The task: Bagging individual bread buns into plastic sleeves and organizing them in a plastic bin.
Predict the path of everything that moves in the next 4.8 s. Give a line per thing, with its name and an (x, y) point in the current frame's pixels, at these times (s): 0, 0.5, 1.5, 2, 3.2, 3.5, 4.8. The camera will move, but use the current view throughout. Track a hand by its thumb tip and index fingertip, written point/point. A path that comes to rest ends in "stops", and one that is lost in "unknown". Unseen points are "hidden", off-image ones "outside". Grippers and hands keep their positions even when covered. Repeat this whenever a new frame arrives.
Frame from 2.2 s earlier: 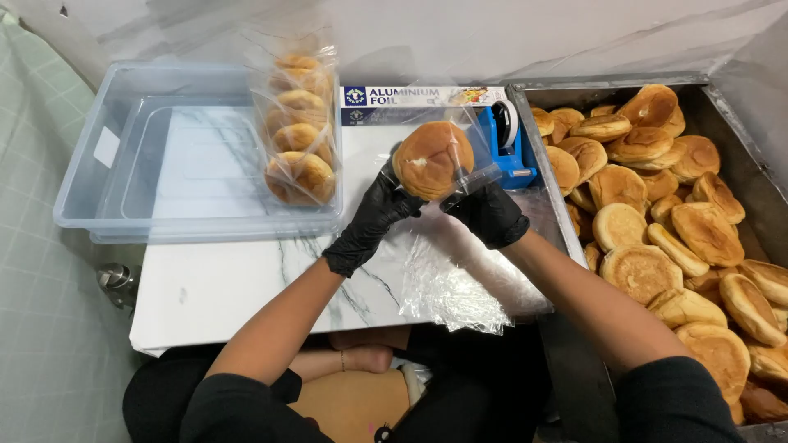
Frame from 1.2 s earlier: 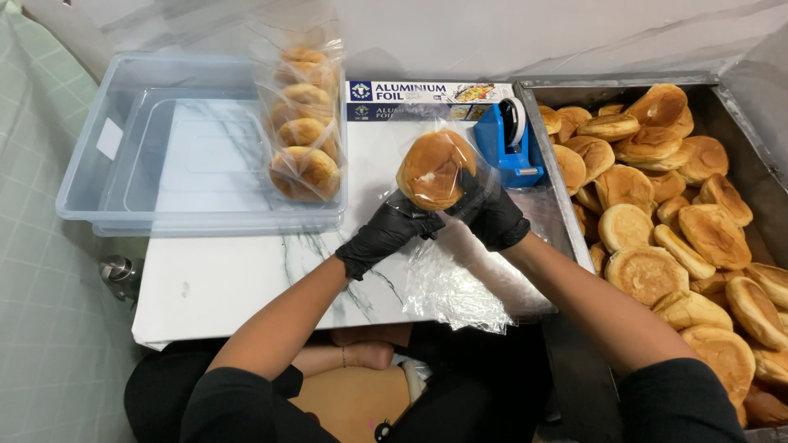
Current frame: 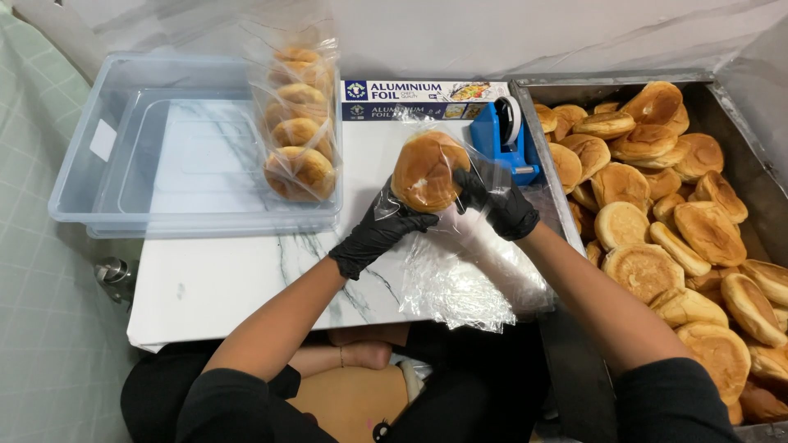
bread bun in clear plastic sleeve: (430, 171) (418, 172) (425, 169) (421, 180) (387, 172) (400, 174) hidden
left hand: (437, 216)/(418, 167) (456, 223)/(446, 208) (437, 223)/(432, 165) (408, 182)/(411, 163) (373, 150)/(386, 149) (401, 171)/(393, 151) unknown
right hand: (454, 159)/(447, 166) (448, 182)/(450, 167) (497, 156)/(471, 153) (462, 161)/(458, 150) (468, 186)/(469, 141) (498, 148)/(487, 149) (475, 145)/(465, 154)

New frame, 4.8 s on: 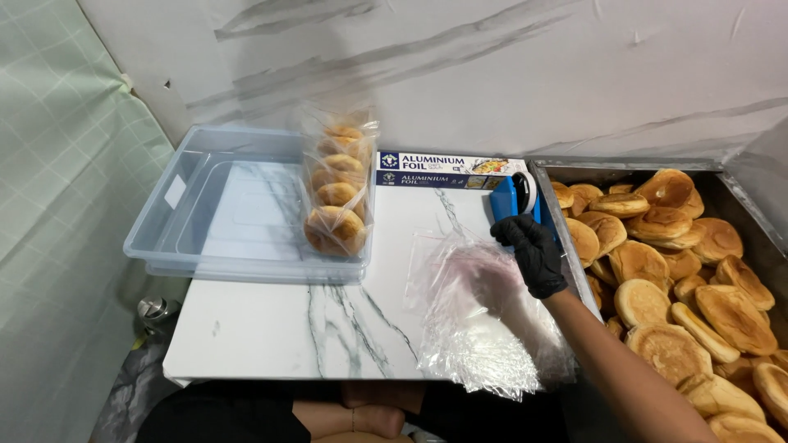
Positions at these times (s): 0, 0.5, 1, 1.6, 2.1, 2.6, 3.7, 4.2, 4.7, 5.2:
bread bun in clear plastic sleeve: hidden hidden hidden (456, 235) (448, 243) (454, 244) (472, 254) (355, 267) (338, 248) (338, 246)
right hand: (502, 222)/(492, 228) (460, 286)/(453, 272) (464, 285)/(457, 270) (485, 255)/(487, 238) (497, 231)/(491, 218) (545, 203)/(533, 209) (484, 238)/(491, 239) (522, 225)/(463, 240) (482, 257)/(461, 260) (472, 263)/(462, 271)

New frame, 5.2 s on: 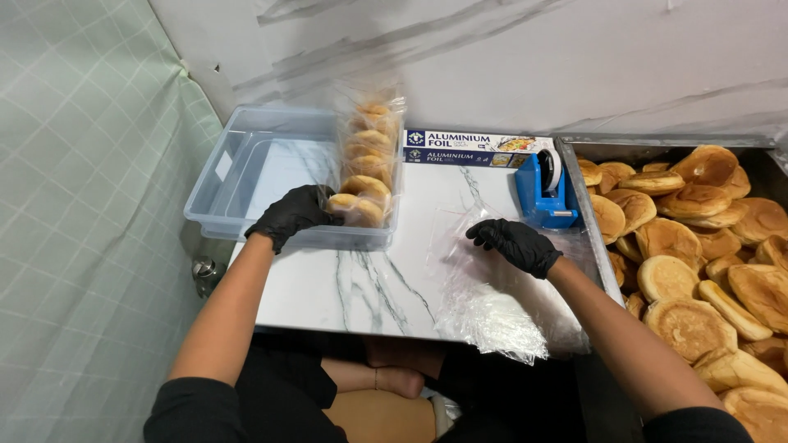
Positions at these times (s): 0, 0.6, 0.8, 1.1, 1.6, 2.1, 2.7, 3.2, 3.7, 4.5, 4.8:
round golden bread bun: (607, 218) (607, 218) (607, 218) (609, 217) (612, 215) (641, 193) (673, 204) (696, 193) (686, 197) (677, 200) (677, 200)
left hand: (347, 227)/(338, 204) (359, 208)/(341, 194) (356, 195)/(330, 171) (443, 259)/(450, 240) (491, 264)/(502, 233) (485, 261)/(492, 229) (482, 262)/(490, 230) (481, 260)/(489, 229) (481, 261)/(490, 230) (473, 251)/(480, 221) (475, 248)/(483, 226)
right hand: (481, 228)/(472, 237) (477, 231)/(472, 236) (484, 225)/(482, 219) (576, 173)/(575, 166) (586, 186)/(594, 185) (610, 184)/(626, 181) (680, 189)/(696, 188) (696, 187)/(734, 190) (683, 189)/(718, 178) outside (503, 216)/(500, 206)

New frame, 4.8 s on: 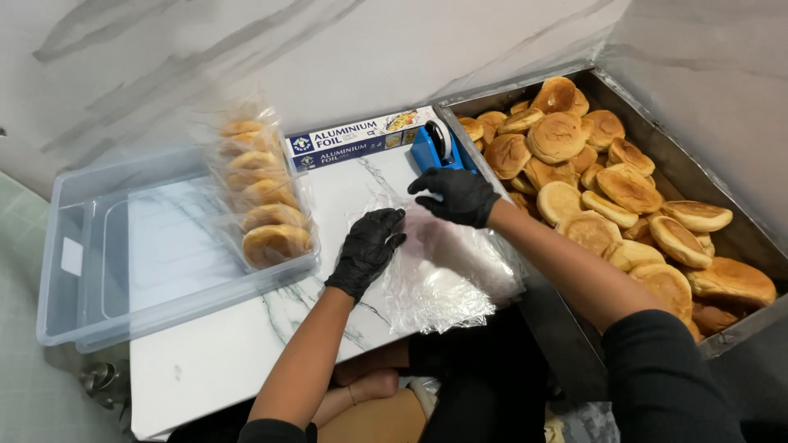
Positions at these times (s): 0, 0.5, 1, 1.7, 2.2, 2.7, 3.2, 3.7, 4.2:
clear plastic sleeve: hidden (422, 253) (414, 244) (413, 233) (414, 233) (419, 242) stops
left hand: (403, 236)/(403, 213) (396, 235)/(390, 194) (392, 234)/(369, 192) (380, 209)/(356, 176) (387, 218)/(363, 174) (387, 209)/(384, 197) (391, 213)/(385, 201) (383, 204)/(387, 210) (386, 210)/(380, 204)
right hand: (419, 198)/(413, 190) (418, 225)/(410, 186) (425, 219)/(413, 188) (424, 186)/(418, 174) (428, 184)/(423, 167) (422, 188)/(418, 180) (414, 201)/(416, 197) (417, 198)/(420, 193) (426, 183)/(426, 179)

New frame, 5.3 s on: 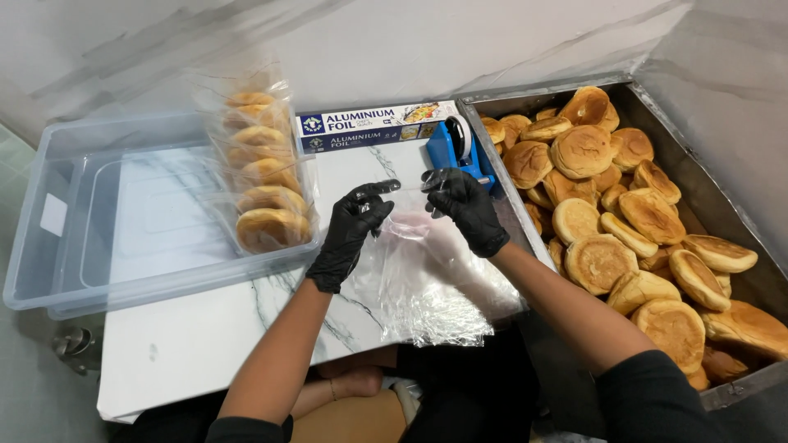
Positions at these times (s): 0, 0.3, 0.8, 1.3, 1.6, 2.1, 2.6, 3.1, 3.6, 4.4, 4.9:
round golden bread bun: (582, 150) (582, 150) (582, 150) (593, 147) (581, 145) (580, 136) (554, 93) (401, 171) (411, 183) (397, 178) (405, 210)
clear plastic sleeve: (415, 237) (420, 244) (421, 247) (431, 256) (428, 254) (423, 254) (424, 254) (418, 240) (414, 241) (408, 228) (407, 226)
left hand: (396, 203)/(389, 184) (391, 204)/(392, 204) (376, 204)/(378, 199) (396, 218)/(387, 219) (392, 218)/(387, 220) (386, 215)/(382, 216) (387, 213)/(390, 215) (395, 217)/(396, 213) (388, 203)/(395, 206) (362, 189)/(369, 197) (366, 189)/(371, 197)
right hand: (425, 196)/(428, 173) (442, 190)/(440, 183) (444, 196)/(444, 196) (577, 110)/(613, 102) (551, 137)/(590, 125) (547, 128)/(601, 117) (559, 85)/(567, 87) (401, 160)/(406, 130) (415, 164)/(413, 146) (399, 178)/(397, 150) (395, 186)/(387, 172)

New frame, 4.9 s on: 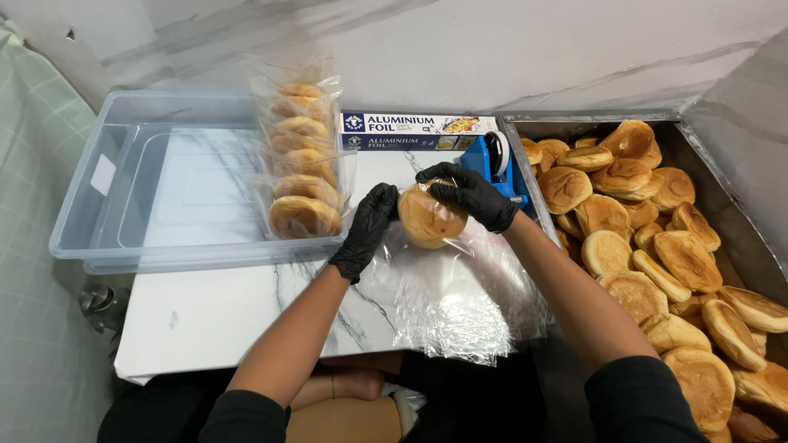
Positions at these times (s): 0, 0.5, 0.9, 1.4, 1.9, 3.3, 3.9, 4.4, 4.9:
round golden bread bun: (432, 214) (428, 228) (437, 213) (419, 184) (414, 185) (406, 200) stops
clear plastic sleeve: (431, 231) (428, 230) (435, 220) (419, 186) (416, 183) (410, 194) (413, 182) stops
left hand: (395, 190)/(398, 199) (391, 189)/(397, 195) (380, 179)/(391, 179) (406, 190)/(406, 174) (410, 191)/(407, 173) (407, 201)/(402, 182) (410, 197)/(401, 178) stops
right hand: (426, 189)/(420, 175) (420, 221)/(413, 192) (428, 196)/(422, 176) (423, 191)/(429, 143) (441, 163)/(444, 163) (433, 177)/(431, 174) (457, 158)/(454, 158) (480, 171)/(478, 171) (456, 185)/(447, 186)

